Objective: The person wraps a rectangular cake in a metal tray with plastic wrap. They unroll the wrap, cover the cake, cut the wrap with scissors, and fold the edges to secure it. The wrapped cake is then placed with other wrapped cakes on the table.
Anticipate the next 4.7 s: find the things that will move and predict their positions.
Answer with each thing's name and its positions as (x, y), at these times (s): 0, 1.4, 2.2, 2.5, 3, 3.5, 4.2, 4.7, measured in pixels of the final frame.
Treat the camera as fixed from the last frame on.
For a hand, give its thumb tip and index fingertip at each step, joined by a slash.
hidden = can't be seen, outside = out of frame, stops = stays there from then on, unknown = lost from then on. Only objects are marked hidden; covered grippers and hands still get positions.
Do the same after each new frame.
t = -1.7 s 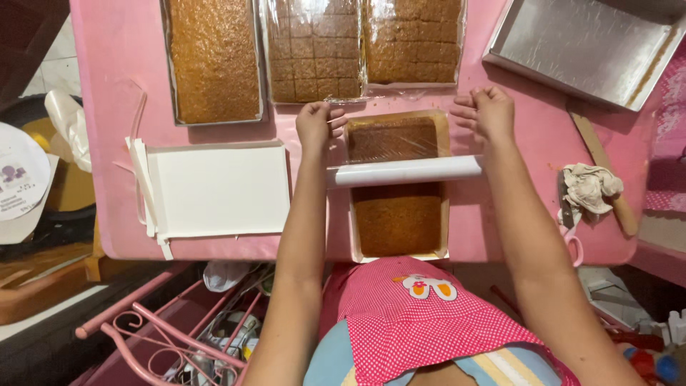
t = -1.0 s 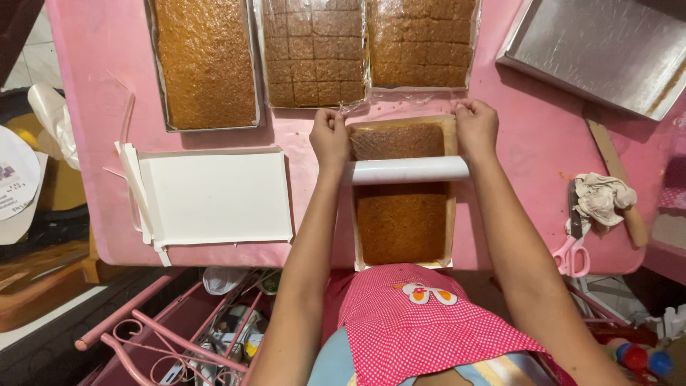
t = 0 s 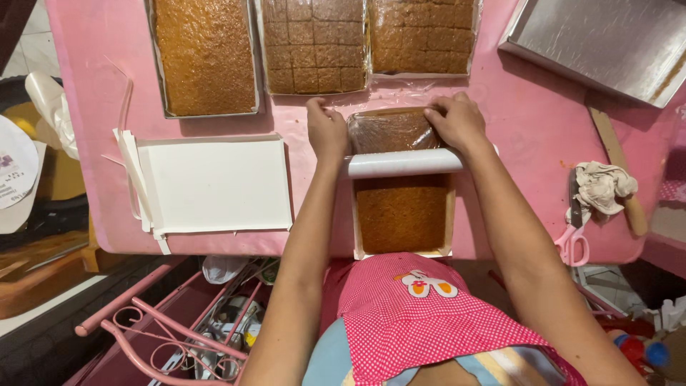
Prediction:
roll of plastic wrap: (403, 163) (403, 163) (403, 163) (403, 163) (401, 174) (398, 187) (402, 219) (404, 236)
left hand: (333, 114)/(323, 103) (343, 123)/(347, 135) (350, 136)/(351, 135) (344, 148)/(336, 146) (330, 176)/(329, 177) (322, 193)/(321, 185) (324, 227)/(325, 227) (329, 249)/(328, 247)
right hand: (426, 112)/(429, 108) (454, 124)/(447, 123) (454, 137)/(440, 127) (454, 145)/(447, 139) (470, 166)/(464, 163) (477, 181)/(473, 175) (479, 222)/(477, 225) (475, 237)/(474, 235)

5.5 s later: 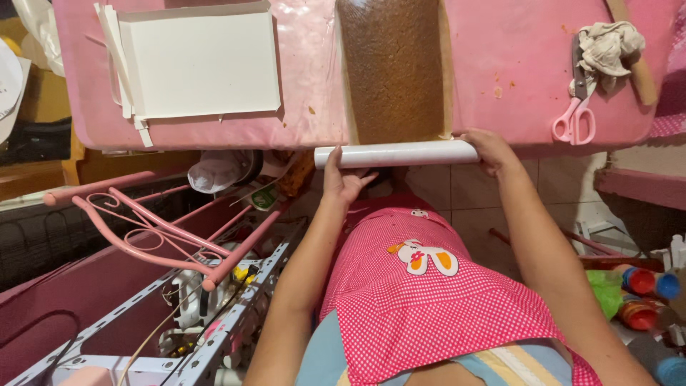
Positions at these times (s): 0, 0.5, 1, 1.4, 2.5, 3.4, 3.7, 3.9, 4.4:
roll of plastic wrap: (396, 154) (377, 163) (372, 161) (372, 164) (371, 166) (365, 169) (369, 170) stops
left hand: (338, 143)/(351, 150) (329, 142)/(334, 146) (326, 140)/(329, 146) (339, 147)/(337, 151) (358, 156)/(357, 150) (357, 154)/(350, 155) (358, 150)/(350, 157) (359, 150)/(352, 160) (358, 149)/(351, 163)
right hand: (458, 134)/(455, 129) (443, 154)/(445, 141) (441, 153)/(443, 140) (440, 155)/(447, 138) (441, 152)/(444, 144) (429, 159)/(428, 151) (435, 159)/(437, 148) (398, 169)/(396, 159) (382, 145)/(389, 123)

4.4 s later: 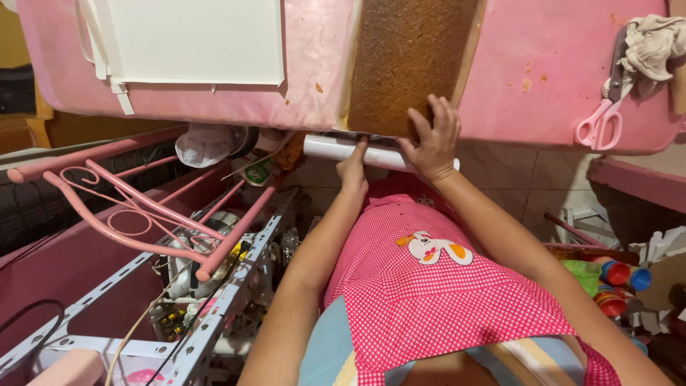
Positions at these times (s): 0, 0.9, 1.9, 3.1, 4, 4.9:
roll of plastic wrap: (381, 157) (372, 164) (374, 174) (374, 172) (371, 173) (355, 174)
pink-handled scissors: (609, 101) (609, 101) (506, 203) (446, 192) (406, 181) (356, 176)
left hand: (367, 133)/(357, 145) (358, 153)/(350, 159) (362, 161)/(352, 168) (364, 163)/(351, 169) (365, 166)/(357, 170) (367, 176)/(362, 178)
right hand: (396, 134)/(407, 111) (556, 133)/(559, 133) (496, 219)/(498, 178) (452, 225)/(450, 188) (412, 215)/(410, 177) (361, 208)/(361, 167)

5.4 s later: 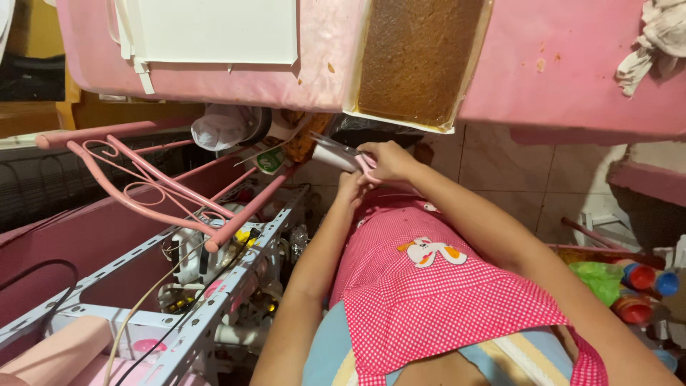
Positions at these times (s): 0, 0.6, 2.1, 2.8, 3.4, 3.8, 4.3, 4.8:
roll of plastic wrap: (352, 163) (399, 153) (568, 12) (575, 63) stops
pink-handled scissors: (353, 154) (438, 119) (633, 42) (627, 46) stops
left hand: (371, 166)/(369, 170) (401, 140)/(395, 146) (367, 126)/(367, 126) (369, 125)/(366, 124) (374, 120)/(372, 117) (374, 117)/(369, 122) (365, 123)/(364, 119) (383, 126)/(388, 118)
right hand: (364, 172)/(354, 147) (437, 155)/(438, 110) (551, 64)/(603, 23) (420, 133)/(438, 121) (436, 137)/(442, 134) (437, 135)/(444, 122) (428, 133)/(454, 132) (445, 120)/(456, 112)

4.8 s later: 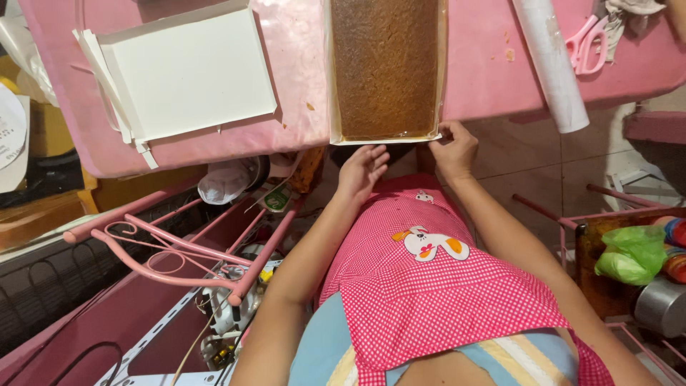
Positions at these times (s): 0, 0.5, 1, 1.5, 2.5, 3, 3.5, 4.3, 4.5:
rectangular brown cake in white tray: (387, 59) (385, 58) (383, 45) (385, 34) (388, 32) stops
left hand: (372, 153)/(376, 144) (374, 153)/(373, 147) (364, 125)/(368, 125) (351, 104)/(370, 110) (342, 117)/(357, 117) (307, 125)/(303, 121) (319, 123)/(311, 120) (344, 126)/(337, 109) (341, 122)/(333, 106)
right hand: (430, 135)/(438, 126) (435, 135)/(436, 128) (443, 118)/(436, 112) (457, 84)/(458, 86) (434, 91)/(443, 69) (466, 78)/(472, 63) (463, 91)/(466, 83) (453, 101)/(456, 83) (459, 97)/(456, 85)

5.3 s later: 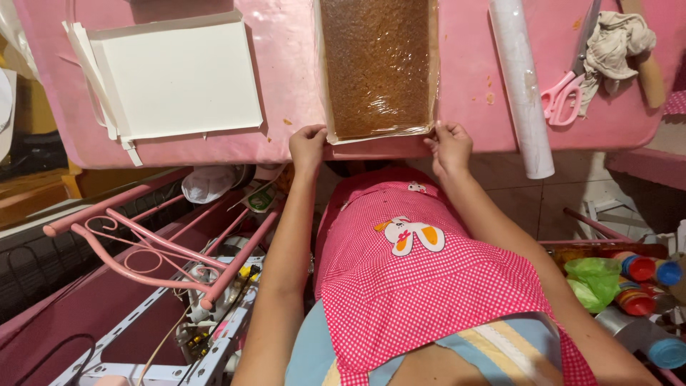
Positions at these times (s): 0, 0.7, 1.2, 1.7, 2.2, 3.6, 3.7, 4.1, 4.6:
left hand: (326, 130)/(326, 125) (330, 136)/(329, 129) (329, 135)/(324, 130) (334, 133)/(330, 128) (349, 133)/(351, 125) (322, 133)/(310, 130) (314, 99)/(305, 91) outside outside
right hand: (440, 121)/(441, 125) (431, 127)/(432, 121) (417, 117)/(408, 129) (377, 112)/(365, 132) (380, 117)/(360, 124) (436, 62)/(437, 55) (445, 32)/(442, 25) outside outside

